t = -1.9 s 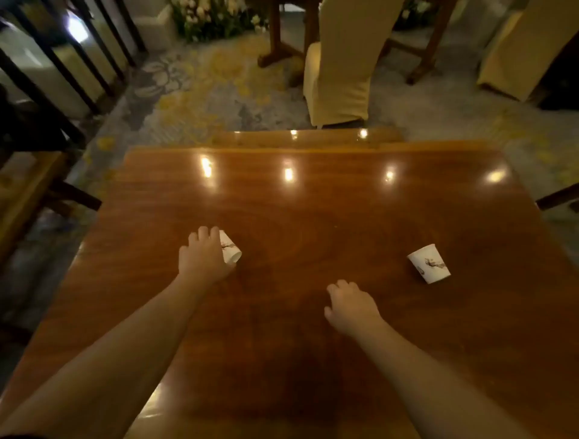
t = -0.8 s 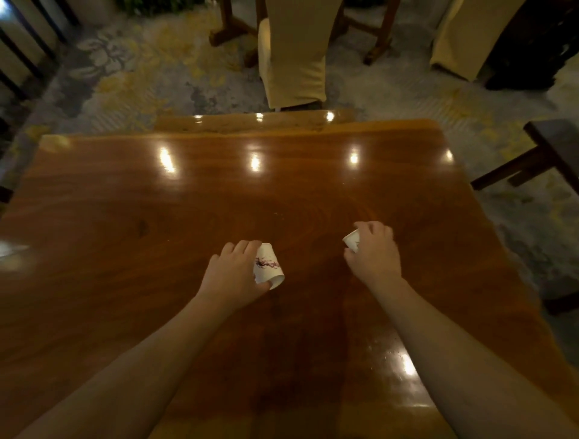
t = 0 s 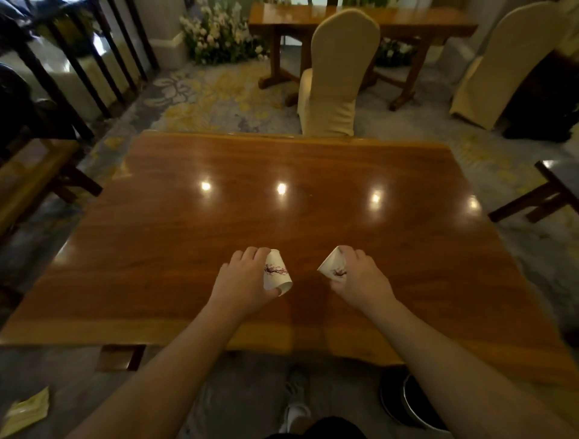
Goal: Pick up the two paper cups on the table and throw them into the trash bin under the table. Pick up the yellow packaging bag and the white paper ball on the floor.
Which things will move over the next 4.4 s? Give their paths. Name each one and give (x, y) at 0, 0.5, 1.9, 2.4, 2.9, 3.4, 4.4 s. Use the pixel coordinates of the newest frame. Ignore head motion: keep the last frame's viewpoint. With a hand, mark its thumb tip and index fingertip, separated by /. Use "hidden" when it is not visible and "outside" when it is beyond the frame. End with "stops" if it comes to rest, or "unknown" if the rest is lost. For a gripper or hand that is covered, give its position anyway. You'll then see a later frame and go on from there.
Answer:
white paper cup with blossom print: (276, 272) (263, 359) (420, 398) (413, 398) (413, 398) hidden hidden
white paper cup with blossom print: (336, 266) (374, 386) (463, 408) (438, 412) (438, 412) hidden hidden
left hand: (283, 289)/(269, 246) (266, 431)/(246, 351) (449, 423)/(434, 387) (438, 421)/(426, 401) outside outside outside
right hand: (332, 283)/(341, 249) (366, 428)/(386, 369) (481, 428)/(485, 405) (466, 422)/(466, 407) outside outside outside

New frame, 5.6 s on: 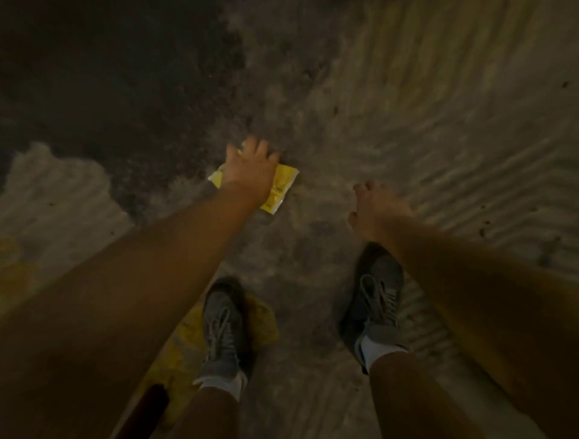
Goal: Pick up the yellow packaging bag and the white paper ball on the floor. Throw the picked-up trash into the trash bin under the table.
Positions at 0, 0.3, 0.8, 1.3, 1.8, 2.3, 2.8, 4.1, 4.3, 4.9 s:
yellow packaging bag: (262, 184) (261, 200) (218, 205) (300, 190) hidden hidden hidden outside hidden hidden
left hand: (263, 167)/(270, 153) (258, 172)/(263, 166) (250, 198)/(254, 190) (330, 147)/(309, 146) unknown
right hand: (353, 211)/(358, 190) (350, 225)/(352, 192) (359, 231)/(350, 194) (409, 183)/(411, 173) unknown

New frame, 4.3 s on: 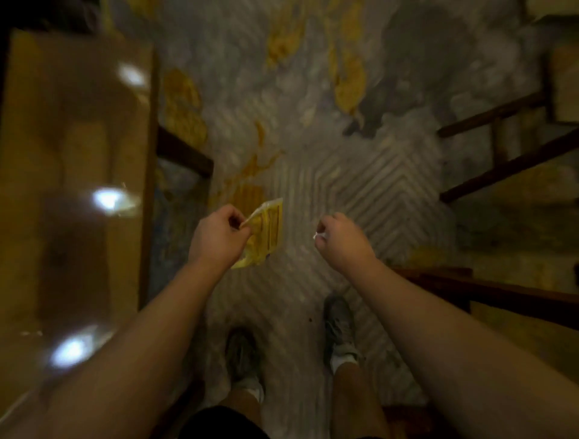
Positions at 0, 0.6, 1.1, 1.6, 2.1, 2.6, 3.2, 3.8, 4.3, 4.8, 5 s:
yellow packaging bag: (261, 234) outside hidden hidden hidden hidden hidden outside outside outside outside
white paper ball: (319, 236) hidden hidden hidden hidden hidden hidden hidden outside outside outside

